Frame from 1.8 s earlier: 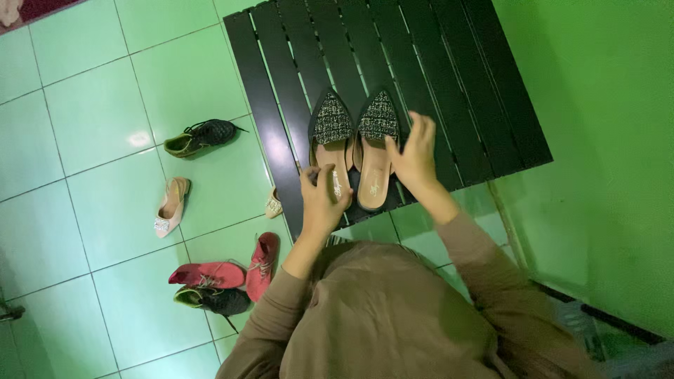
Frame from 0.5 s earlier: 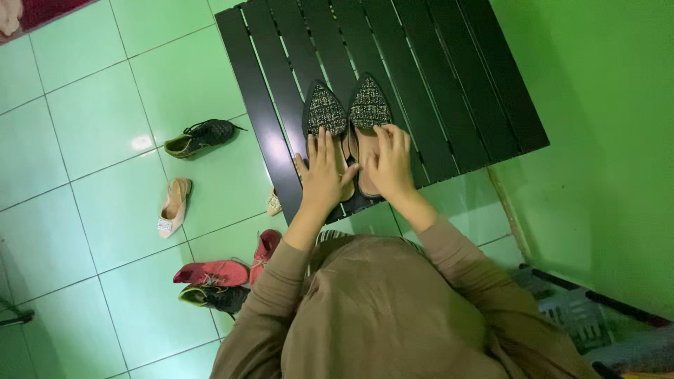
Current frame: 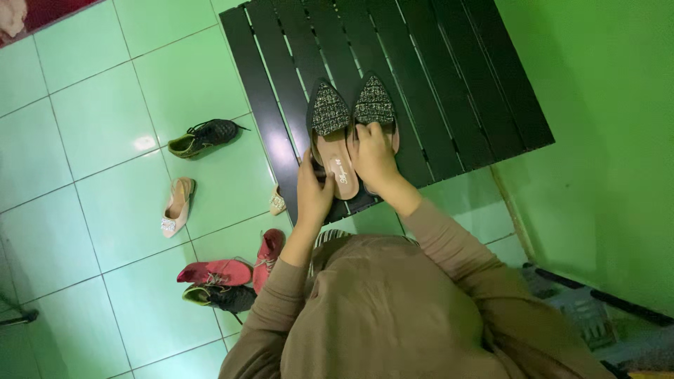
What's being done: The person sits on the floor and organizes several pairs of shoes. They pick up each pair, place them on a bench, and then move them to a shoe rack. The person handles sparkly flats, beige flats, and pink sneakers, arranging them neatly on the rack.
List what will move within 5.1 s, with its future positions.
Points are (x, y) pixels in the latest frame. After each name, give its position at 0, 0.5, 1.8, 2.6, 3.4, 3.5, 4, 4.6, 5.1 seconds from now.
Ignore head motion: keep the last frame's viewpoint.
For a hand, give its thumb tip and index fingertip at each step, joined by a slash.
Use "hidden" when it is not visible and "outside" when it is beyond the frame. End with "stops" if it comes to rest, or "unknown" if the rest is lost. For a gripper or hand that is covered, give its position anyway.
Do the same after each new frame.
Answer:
black sparkly tweed mule: (333, 138) (328, 140) (343, 140) (381, 134) (392, 124) (391, 120) (426, 97) (550, 178) (665, 298)
black sparkly tweed mule: (375, 124) (370, 124) (362, 92) (340, 124) (342, 119) (345, 116) (364, 81) (499, 147) (638, 255)
left hand: (331, 174)/(307, 146) (329, 177)/(304, 148) (292, 168)/(275, 153) (323, 173)/(309, 157) (337, 169)/(323, 149) (338, 168)/(327, 147) (347, 159)/(331, 125) (442, 205)/(441, 167) (543, 282)/(551, 248)
right hand: (358, 141)/(358, 124) (350, 140)/(355, 132) (356, 123)/(354, 119) (380, 133)/(374, 116) (391, 162)/(395, 150) (395, 160)/(397, 143) (418, 156)/(429, 128) (516, 228)/(535, 205) (602, 329)/(629, 317)

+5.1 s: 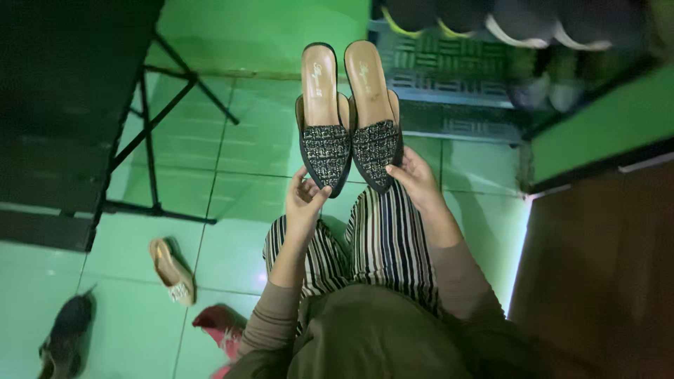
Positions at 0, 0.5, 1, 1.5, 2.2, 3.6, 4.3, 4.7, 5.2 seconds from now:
black sparkly tweed mule: (373, 118) (469, 79) (516, 28) outside outside (457, 53) (457, 53) (457, 53) hidden
black sparkly tweed mule: (322, 120) (395, 95) (436, 56) (446, 26) (454, 20) (427, 48) (427, 48) (427, 48) hidden
left hand: (328, 190)/(311, 165) (415, 126)/(404, 106) (472, 65)/(465, 56) (507, 24)/outside (508, 22)/outside (463, 79)/(453, 44) (371, 135)/(351, 97) (316, 162)/(287, 106) (242, 204)/(168, 179)
right hand: (388, 168)/(389, 143) (473, 122)/(478, 104) (520, 60)/(522, 46) (525, 22)/(551, 4) (536, 15)/outside (484, 49)/(490, 20) (401, 102)/(398, 74) (327, 122)/(319, 90) (239, 168)/(219, 126)

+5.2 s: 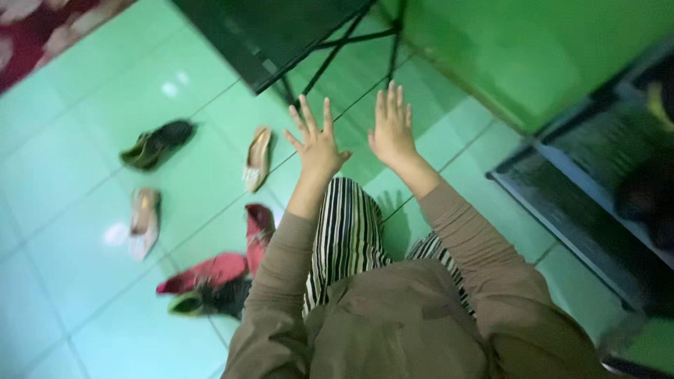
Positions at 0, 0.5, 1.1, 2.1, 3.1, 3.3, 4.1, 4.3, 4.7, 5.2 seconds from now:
beige slingback flat with jeweled buckle: (257, 159) (257, 159) (257, 159) (257, 159) (257, 159) (257, 159) (250, 164) (240, 163) (171, 167) outside
left hand: (352, 157)/(323, 98) (291, 122)/(259, 81) (277, 107)/(253, 69) (233, 216)/(189, 202) (246, 186)/(230, 176) (242, 191)/(227, 178) (240, 174)/(235, 168) (224, 168)/(219, 166) (164, 178)/(150, 169) (168, 4)/outside
right hand: (371, 130)/(383, 88) (301, 109)/(287, 69) (286, 97)/(277, 59) (292, 89)/(274, 55) (281, 84)/(274, 71) (282, 86)/(272, 76) (284, 94)/(271, 86) (283, 97)/(272, 88) (275, 99)/(258, 84) (242, 7)/outside

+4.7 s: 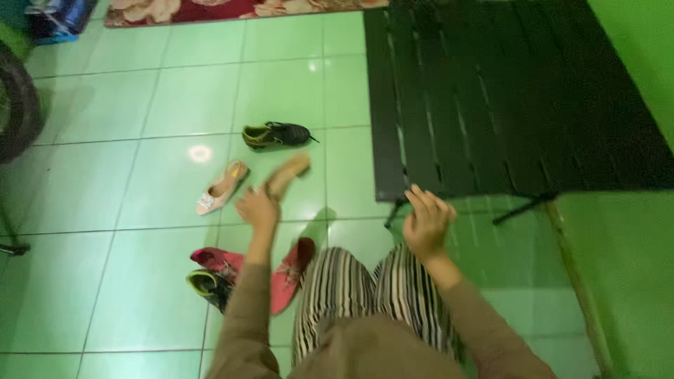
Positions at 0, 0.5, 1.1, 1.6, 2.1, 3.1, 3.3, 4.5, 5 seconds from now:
beige slingback flat with jeweled buckle: (280, 181) (418, 65) (493, 135) (473, 142) (503, 149) (506, 142) (496, 121) stops
left hand: (271, 197)/(266, 183) (393, 113)/(390, 96) (460, 161)/(475, 153) (458, 134)/(474, 116) (437, 190)/(436, 173) (437, 192)/(432, 163) (415, 190)/(397, 156) (247, 255)/(220, 247) (261, 272)/(232, 255)
right hand: (415, 210)/(410, 191) (453, 139)/(464, 115) (555, 149)/(533, 139) (532, 199)/(530, 190) (530, 189)/(536, 191) (540, 179)/(568, 179) (493, 171)/(529, 162) (257, 216)/(253, 199) (242, 211)/(229, 203)

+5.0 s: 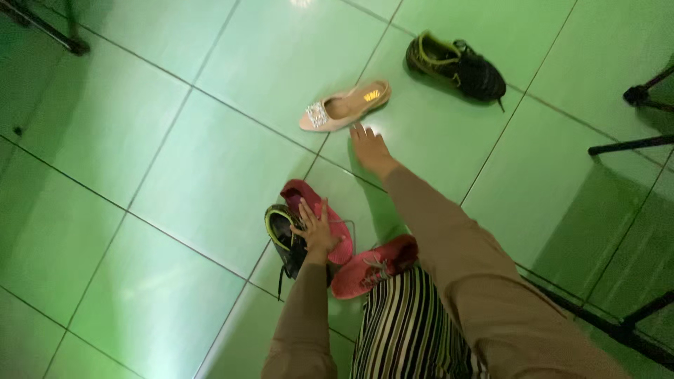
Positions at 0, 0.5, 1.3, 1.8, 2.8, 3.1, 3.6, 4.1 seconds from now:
beige slingback flat with jeweled buckle: (344, 106) (369, 172) outside hidden hidden outside outside outside
left hand: (346, 240)/(322, 198) (350, 242)/(327, 200) (394, 264)/(366, 230) outside unknown
right hand: (363, 147)/(354, 124) (376, 183)/(373, 174) outside unknown

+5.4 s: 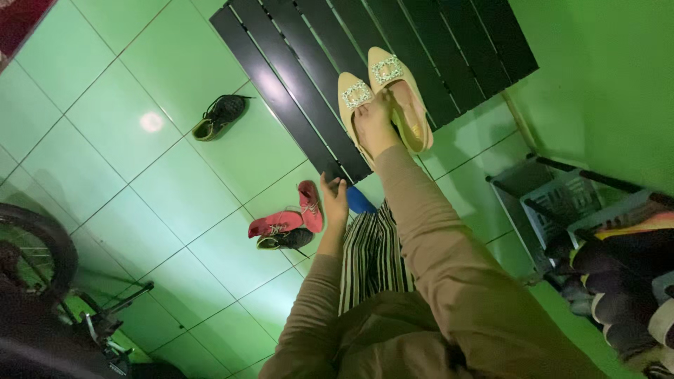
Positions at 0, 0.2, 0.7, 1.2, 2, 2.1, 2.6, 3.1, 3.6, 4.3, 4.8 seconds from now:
beige slingback flat with jeweled buckle: (400, 100) (397, 107) (331, 126) (326, 139) (323, 140) (323, 140) (324, 150) (303, 132) (385, 117) (429, 132) (468, 159)
beige slingback flat with jeweled buckle: (359, 114) (352, 121) (367, 110) (350, 112) (352, 116) (352, 118) (356, 132) (362, 103) (446, 102) (481, 141) (502, 182)
left hand: (343, 180)/(323, 171) (341, 181)/(321, 172) (307, 177)/(289, 171) (340, 179)/(325, 167) (349, 174)/(329, 166) (348, 174)/(331, 164) (340, 195)/(320, 178) (327, 202)/(303, 177) (385, 192)/(363, 162) (402, 198)/(390, 166) (413, 207)/(415, 174)
right hand: (387, 87)/(369, 94) (379, 87)/(371, 91) (353, 150)/(352, 150) (355, 157)/(354, 156) (372, 156)/(373, 152) (374, 159)/(376, 155) (375, 179)/(376, 168) (381, 182)/(382, 165) (443, 187)/(444, 170) (453, 212)/(457, 197) (455, 238)/(462, 225)

